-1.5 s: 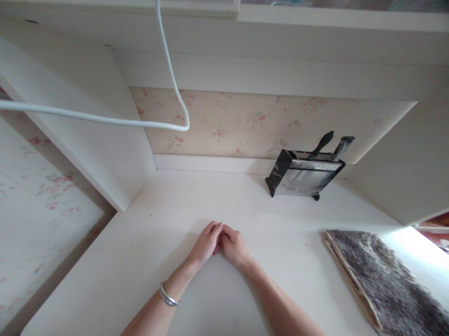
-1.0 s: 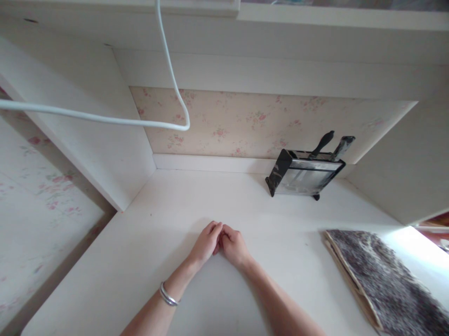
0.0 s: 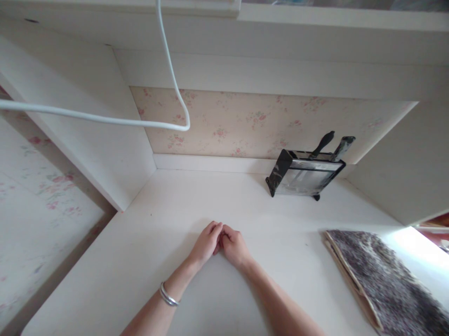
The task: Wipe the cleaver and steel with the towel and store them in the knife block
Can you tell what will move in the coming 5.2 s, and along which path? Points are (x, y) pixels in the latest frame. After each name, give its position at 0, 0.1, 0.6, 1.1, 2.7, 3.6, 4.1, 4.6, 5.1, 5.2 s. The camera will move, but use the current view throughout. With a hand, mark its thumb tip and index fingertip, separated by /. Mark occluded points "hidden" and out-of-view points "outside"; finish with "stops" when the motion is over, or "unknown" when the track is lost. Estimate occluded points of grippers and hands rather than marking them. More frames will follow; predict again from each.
black and silver knife block: (303, 175) (303, 175) (303, 175) (303, 175) (257, 169) (241, 164) stops
black-handled honing steel: (316, 151) (316, 151) (316, 151) (316, 151) (316, 151) (316, 151) (316, 151) (316, 151) (242, 141) (243, 134)
left hand: (223, 223)/(220, 236) (223, 223)/(219, 236) (223, 223)/(220, 236) (253, 220)/(255, 217) (243, 174)/(245, 155) unknown
right hand: (223, 237)/(216, 240) (223, 237)/(216, 240) (224, 237)/(218, 242) (296, 208)/(296, 201) (286, 166)/(287, 159) (263, 164)/(265, 152) (261, 173)/(265, 159) (251, 243)/(245, 242) stops

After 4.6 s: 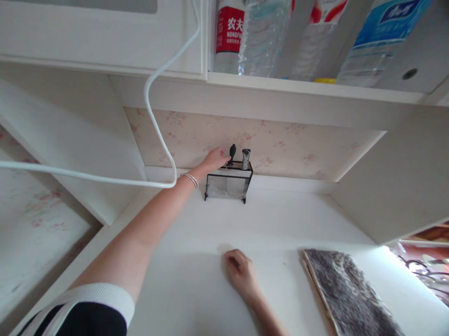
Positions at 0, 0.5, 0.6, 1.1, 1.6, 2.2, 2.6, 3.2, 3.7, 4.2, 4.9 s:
black-handled honing steel: (231, 161) (230, 159) (231, 153) (232, 138) (223, 121) (161, 158) (143, 242) (139, 270) (145, 270) stops
steel cleaver: (246, 164) (246, 164) (246, 164) (246, 164) (246, 164) (246, 164) (246, 164) (244, 164) (242, 157) (247, 155) (250, 150)
left hand: (230, 159)/(226, 154) (233, 154)/(232, 152) (234, 148)/(232, 145) (235, 129)/(235, 111) (226, 105)/(218, 90) (146, 153)/(134, 155) (141, 260)/(135, 266) (136, 299)/(142, 293) (145, 300)/(152, 290) (145, 298)/(151, 287) (145, 296)/(152, 286)
right hand: (229, 263)/(223, 262) (229, 262)/(223, 262) (229, 262)/(223, 262) (229, 263)/(223, 262) (230, 262)/(223, 261) (233, 234)/(231, 228) (243, 169)/(250, 162) (239, 166)/(243, 165) (246, 147)/(248, 144) (255, 143)/(259, 138) (263, 138)/(267, 132)

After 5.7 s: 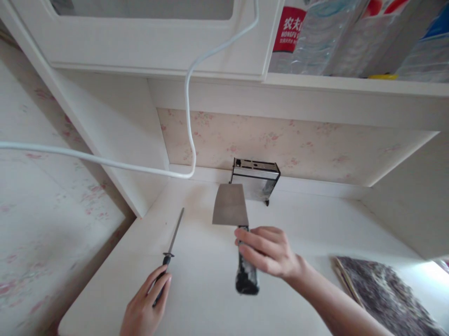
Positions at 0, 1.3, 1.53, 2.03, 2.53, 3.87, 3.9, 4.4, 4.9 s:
black-handled honing steel: (168, 255) (151, 266) (149, 265) (146, 266) (142, 263) stops
steel cleaver: (235, 217) (181, 259) (179, 257) (174, 257) stops
folded gray patterned towel: (386, 298) (386, 298) (386, 298) (386, 298) (386, 298) (305, 284) (293, 282) (208, 269) (210, 270)
left hand: (167, 284)/(170, 275) (137, 301)/(147, 283) (135, 299)/(144, 285) (132, 299)/(142, 285) (133, 290)/(137, 276) (137, 287)/(137, 277) (137, 287)/(137, 277) (134, 288)/(135, 278) (134, 286)/(134, 279)
right hand: (244, 250)/(242, 254) (171, 309)/(168, 306) (167, 303)/(167, 300) (170, 301)/(169, 297) (171, 302)/(168, 296) (294, 268)/(289, 246) (283, 266)/(277, 245) (181, 288)/(190, 252) (200, 283)/(199, 259)

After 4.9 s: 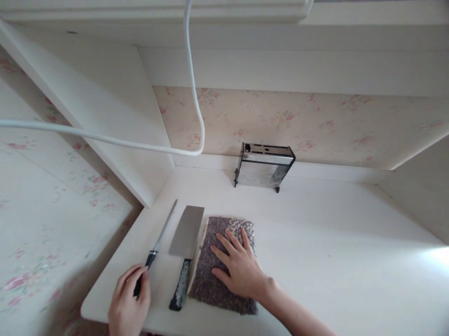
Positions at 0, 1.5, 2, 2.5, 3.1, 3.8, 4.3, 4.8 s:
black and silver knife block: (263, 166) (223, 167) (205, 177) stops
left hand: (147, 276)/(147, 270) (192, 146)/(202, 141) (169, 163)/(180, 159) unknown
right hand: (214, 274)/(210, 249) (251, 162)/(246, 160) unknown

